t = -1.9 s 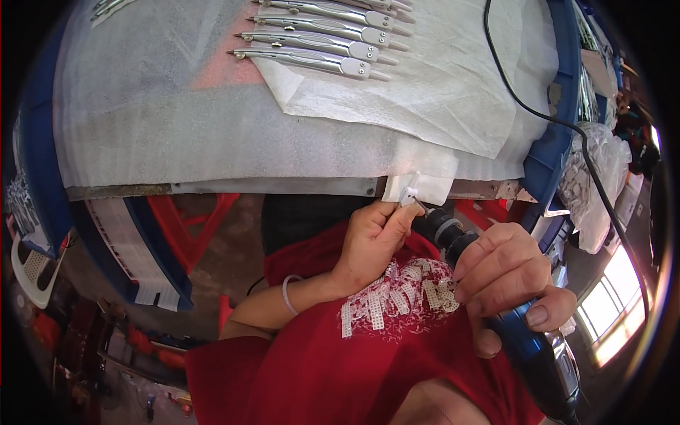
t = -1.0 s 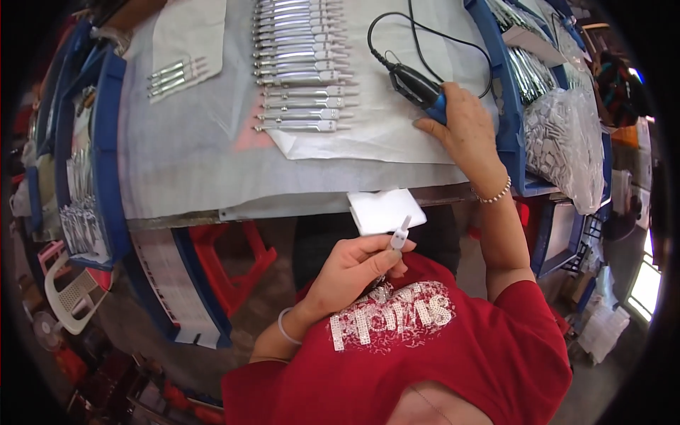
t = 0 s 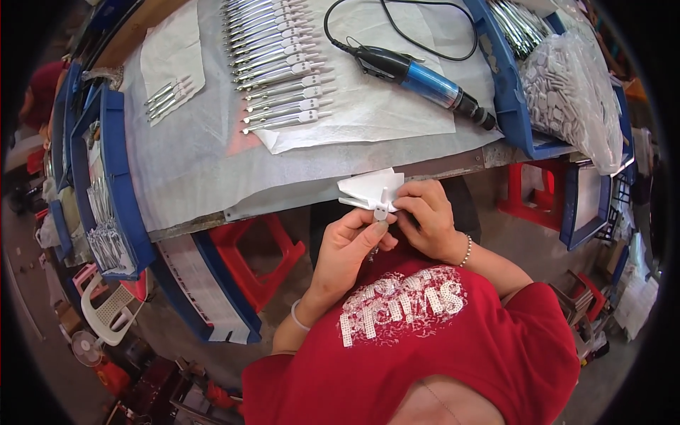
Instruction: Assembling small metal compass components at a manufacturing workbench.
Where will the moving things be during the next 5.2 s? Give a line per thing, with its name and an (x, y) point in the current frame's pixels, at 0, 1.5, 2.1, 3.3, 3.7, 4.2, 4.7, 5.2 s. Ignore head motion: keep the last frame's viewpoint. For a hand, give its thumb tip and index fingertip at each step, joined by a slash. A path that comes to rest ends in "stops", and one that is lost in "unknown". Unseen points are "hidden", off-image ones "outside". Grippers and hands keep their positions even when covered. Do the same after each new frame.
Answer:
small folded white pad: (371, 188) (400, 153) (389, 154) (393, 171) (390, 169) (395, 165) stops
metal compass with white head: (378, 223) (318, 175) (323, 159) (379, 227) (370, 213) (370, 191) (246, 190) (241, 206)
left hand: (381, 226)/(391, 218) (337, 170)/(323, 131) (324, 160)/(323, 139) (385, 217)/(385, 193) (372, 209)/(376, 181) (378, 203)/(383, 172) (248, 177)/(257, 159) (241, 196)/(248, 177)
right hand: (400, 213)/(401, 202) (434, 160)/(437, 162) (421, 177)/(423, 172) (428, 180)/(424, 167) (426, 181)/(425, 170) (430, 188)/(430, 174) (330, 182)/(309, 165) (327, 212)/(315, 199)

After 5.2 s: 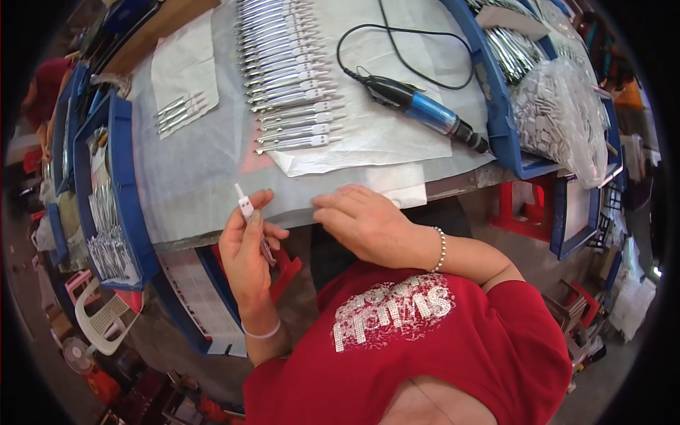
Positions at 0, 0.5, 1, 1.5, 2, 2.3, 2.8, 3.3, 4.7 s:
metal compass with white head: (254, 223) (379, 227) (380, 218) (382, 220) (381, 216) (378, 216) (376, 221) (370, 210) (342, 213)
left hand: (254, 214)/(260, 196) (379, 232)/(384, 220) (384, 225)/(384, 219) (381, 224)/(382, 211) (379, 222)/(380, 211) (376, 223)/(377, 211) (372, 228)/(375, 217) (368, 219)/(370, 204) (329, 219)/(361, 207)
right hand: (336, 231)/(326, 219) (397, 245)/(391, 237) (383, 242)/(390, 248) (379, 247)/(388, 255) (377, 244)/(386, 253) (375, 244)/(385, 254) (374, 251)/(385, 259) (368, 239)/(373, 250) (364, 230)/(365, 237)

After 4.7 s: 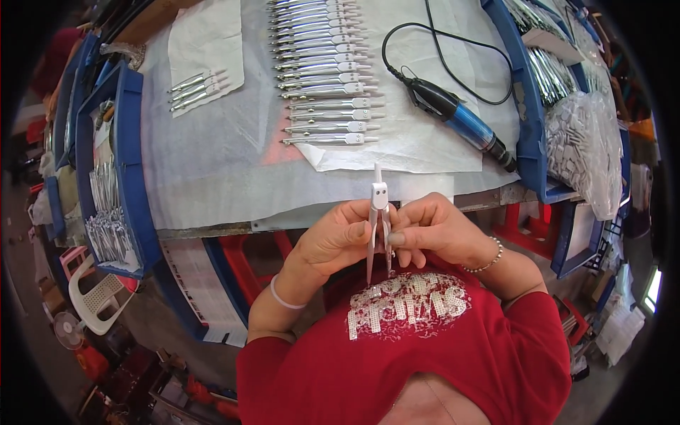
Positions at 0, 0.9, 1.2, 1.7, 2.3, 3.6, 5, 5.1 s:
blue and black electric screwdriver: (464, 121) (542, 159) (494, 250) (565, 232) (556, 199) (562, 253) (549, 254) (549, 251)
metal compass with white head: (379, 223) (405, 264) (421, 296) (354, 211) (198, 71) stops
metal compass with white head: hidden hidden hidden hidden hidden hidden (327, 135) (338, 162)
left hand: (363, 228)/(393, 216) (401, 253)/(426, 249) (423, 273)/(441, 295) (353, 220)/(355, 195) (198, 71)/(200, 67) (358, 284)/(354, 259) (327, 138)/(324, 124) (342, 170)/(339, 154)
right hand: (395, 240)/(393, 247) (527, 184)/(511, 115) (502, 280)/(444, 226) (573, 262)/(548, 191) (561, 228)/(542, 177) (544, 294)/(529, 236) (511, 295)/(511, 237) (512, 289)/(515, 232)

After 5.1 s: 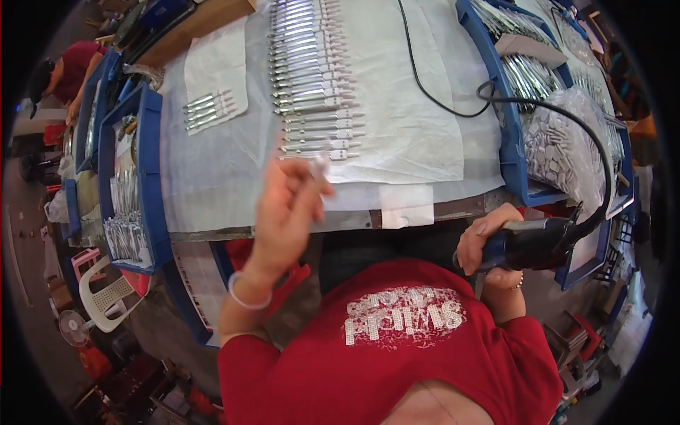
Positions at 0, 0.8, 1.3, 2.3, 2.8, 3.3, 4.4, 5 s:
blue and black electric screwdriver: (521, 245) (452, 234) (486, 258) (436, 268) (429, 259) (441, 264) (439, 260) (434, 262)
metal compass with white head: (316, 172) (402, 240) (404, 238) (410, 235) (413, 239) (410, 235) stops
left hand: (319, 179)/(317, 166) (394, 225)/(415, 240) (410, 235)/(423, 240) (412, 237)/(425, 241) (414, 241)/(426, 244) (414, 236)/(425, 243) stops
right hand: (483, 286)/(482, 229) (425, 258)/(427, 223) (471, 307)/(505, 238) (412, 304)/(434, 272) (401, 291)/(426, 264) (414, 304)/(436, 262) (411, 294)/(432, 252) (411, 307)/(425, 257)

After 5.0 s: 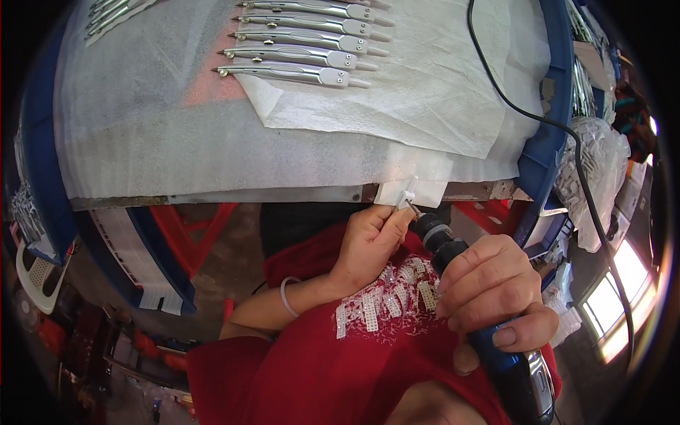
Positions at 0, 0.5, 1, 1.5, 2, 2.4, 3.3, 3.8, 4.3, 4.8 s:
blue and black electric screwdriver: (489, 319) (482, 322) (492, 322) (492, 326) (493, 84) (498, 104) stops
metal compass with white head: (399, 208) (401, 207) (398, 210) (398, 209) (407, 252) (406, 222) (397, 221) (390, 230) (390, 222) (382, 231)
left hand: (407, 211)/(414, 224) (406, 212)/(413, 223) (406, 215)/(415, 225) (404, 214)/(412, 226) (411, 254)/(426, 248) (413, 234)/(417, 220) (393, 228)/(396, 215) (386, 236)/(389, 224) (385, 232)/(386, 217) (379, 239)/(374, 231)
right hand: (447, 368)/(501, 337) (444, 362)/(489, 332) (450, 363)/(505, 332) (449, 362)/(506, 325) (468, 99)/(508, 83) (407, 255)/(408, 239) (381, 256)/(389, 262) (375, 266)/(381, 270) (370, 252)/(371, 262) (367, 264)/(370, 271)

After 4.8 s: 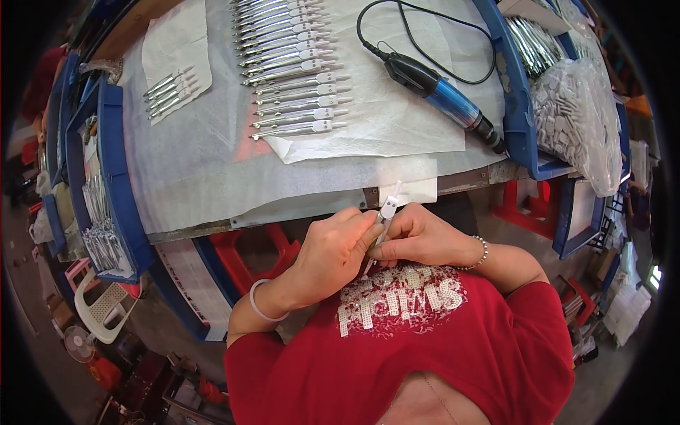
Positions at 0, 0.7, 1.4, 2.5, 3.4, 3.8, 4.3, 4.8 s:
blue and black electric screwdriver: (447, 100) (447, 100) (447, 100) (498, 100) (524, 153) (514, 158) (506, 164) (514, 209)
metal compass with white head: (381, 225) (372, 219) (368, 222) (384, 217) (180, 92) (170, 74) (171, 75) (153, 77)
left hand: (378, 230)/(374, 226) (370, 218)/(374, 207) (361, 227)/(363, 214) (381, 229)/(390, 212) (186, 100)/(191, 91) (174, 73)/(174, 69) (175, 72)/(179, 66) (306, 243)/(309, 242)
right hand: (375, 253)/(383, 263) (371, 238)/(371, 248) (368, 252)/(375, 260) (491, 124)/(493, 72) (535, 197)/(488, 124) (516, 201)/(482, 141) (496, 215)/(464, 152) (498, 266)/(464, 199)

